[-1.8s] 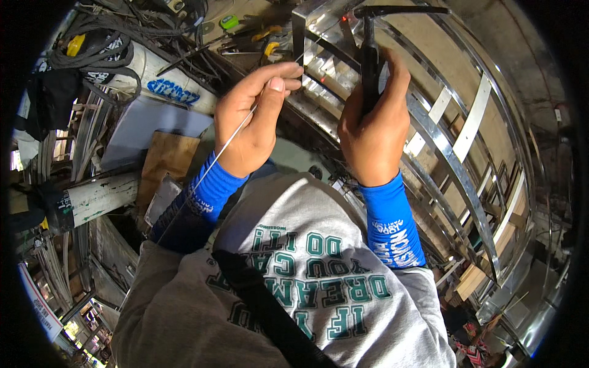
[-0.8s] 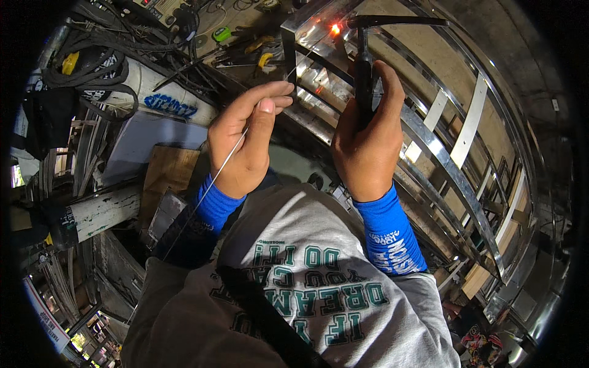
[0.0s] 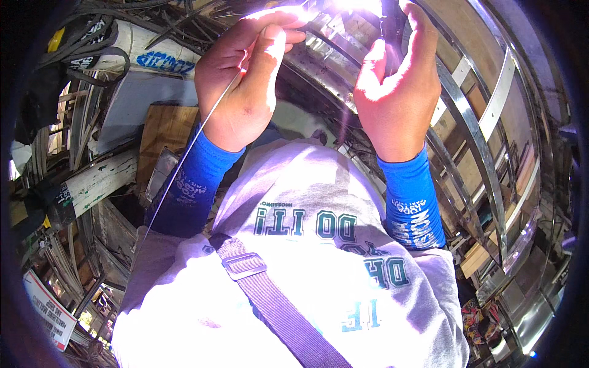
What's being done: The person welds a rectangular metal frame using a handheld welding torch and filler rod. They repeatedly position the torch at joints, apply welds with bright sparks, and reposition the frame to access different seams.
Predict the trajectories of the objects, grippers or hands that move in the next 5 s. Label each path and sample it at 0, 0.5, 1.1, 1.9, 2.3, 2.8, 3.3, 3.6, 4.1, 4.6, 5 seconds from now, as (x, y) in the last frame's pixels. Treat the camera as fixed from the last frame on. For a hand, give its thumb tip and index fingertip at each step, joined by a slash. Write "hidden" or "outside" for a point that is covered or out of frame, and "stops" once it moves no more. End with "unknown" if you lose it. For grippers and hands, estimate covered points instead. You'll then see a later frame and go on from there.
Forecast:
left hand: (269, 30)/(296, 15) (275, 32)/(295, 16) (282, 34)/(299, 17) (283, 33)/(297, 18) (277, 34)/(294, 18) (283, 28)/(298, 14) stops

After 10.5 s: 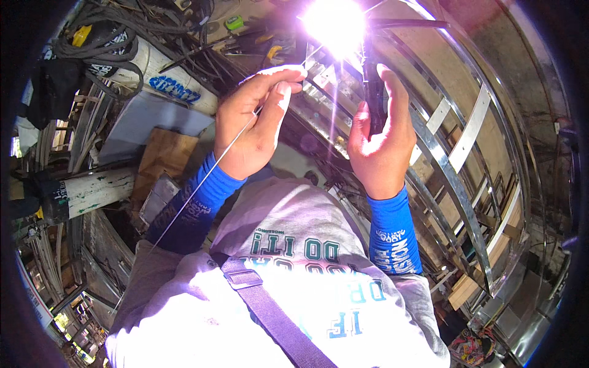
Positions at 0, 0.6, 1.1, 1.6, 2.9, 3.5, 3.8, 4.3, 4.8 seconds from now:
black TIG welding torch: (372, 76) (417, 58) (404, 53) (411, 58) hidden (466, 18) (456, 29) (451, 41) (436, 50)
thin metal filler rod: (237, 137) (162, 139) hidden hidden hidden (473, 175) (472, 180) (482, 186) (486, 182)
left hand: (283, 85)/(299, 72) (183, 79)/(202, 59) (185, 154)/(178, 147) (190, 162)/(192, 163) (224, 84)/(226, 68) (408, 124)/(431, 103) (415, 138)/(446, 114) (431, 146)/(458, 126) (437, 152)/(467, 132)
right hand: (369, 105)/(387, 70) (400, 84)/(451, 72) (385, 79)/(431, 62) (394, 81)/(436, 68) unknown

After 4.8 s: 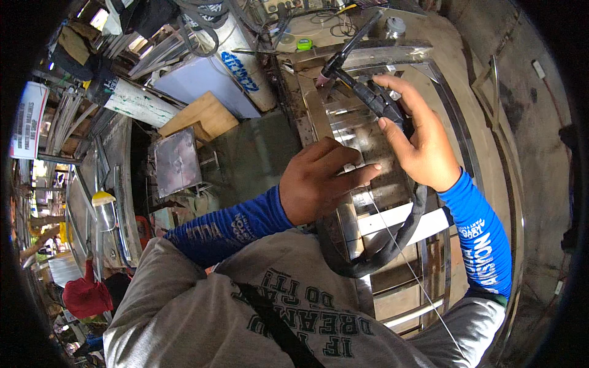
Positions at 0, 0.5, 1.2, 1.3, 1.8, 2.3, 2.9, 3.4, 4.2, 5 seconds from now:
black TIG welding torch: (370, 96) (370, 95) (398, 126) (394, 119) (375, 97) (373, 101) (408, 122) (373, 97) (402, 123) (369, 101)
thin metal filler rod: (391, 235) (393, 233) (396, 221) (396, 216) (389, 231) (387, 229) (393, 219) (388, 222) (396, 214) (388, 220)
left hand: (352, 185)/(378, 172) (347, 179)/(377, 166) (349, 175)/(376, 164) (350, 172)/(376, 164) (341, 179)/(372, 167) (345, 177)/(371, 166) (361, 172)/(370, 150) (352, 179)/(371, 158) (359, 175)/(368, 157) (353, 181)/(365, 155)
right hand: (386, 121)/(379, 81) (385, 118)/(374, 77) (380, 120)/(368, 73) unknown

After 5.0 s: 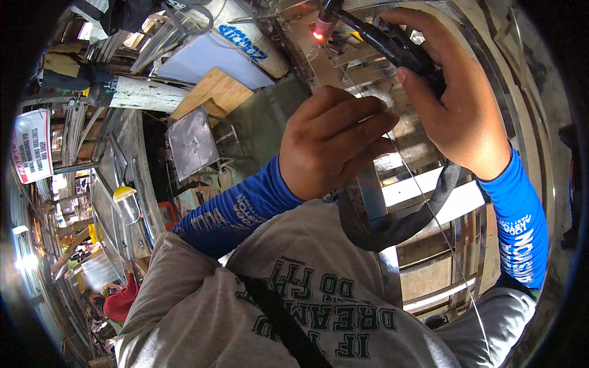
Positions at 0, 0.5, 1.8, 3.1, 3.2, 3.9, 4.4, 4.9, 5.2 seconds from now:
black TIG welding torch: (391, 48) (420, 62) (399, 51) (436, 67) (406, 51) (388, 52) (389, 46) (389, 51) (388, 52)
thin metal filler rod: (425, 200) (429, 188) (427, 192) (435, 187) (430, 195) stops
left hand: (380, 150)/(394, 118) (388, 145)/(395, 117) (383, 144)/(393, 116) (388, 140)/(399, 111) (381, 143)/(394, 117) stops
right hand: (410, 72)/(386, 17) (423, 83)/(400, 21) (415, 79)/(395, 15) (418, 65)/(391, 9) (417, 67)/(390, 13) (414, 75)/(385, 21) (406, 76)/(392, 18) (410, 75)/(382, 18) (414, 84)/(391, 24)

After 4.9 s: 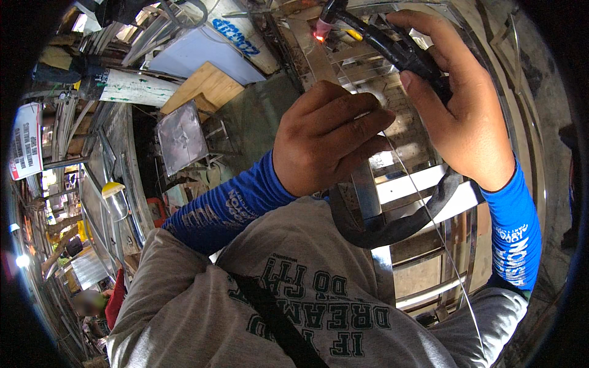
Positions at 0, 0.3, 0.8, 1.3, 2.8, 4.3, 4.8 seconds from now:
black TIG welding torch: (394, 51) (393, 52) (401, 48) (392, 52) (397, 48) (424, 23) (533, 100)
thin metal filler rod: (423, 201) (424, 199) (424, 196) (421, 196) (423, 197) hidden (127, 24)
left hand: (376, 147)/(388, 119) (378, 148)/(389, 116) (377, 143)/(391, 116) (372, 144)/(386, 114) (375, 143)/(386, 113) (262, 30)/(267, 17) (190, 38)/(196, 36)
right hand: (413, 76)/(390, 17) (418, 86)/(399, 24) (419, 75)/(404, 12) (419, 82)/(397, 14) (416, 78)/(399, 11) (439, 44)/(450, 11) (535, 162)/(561, 131)

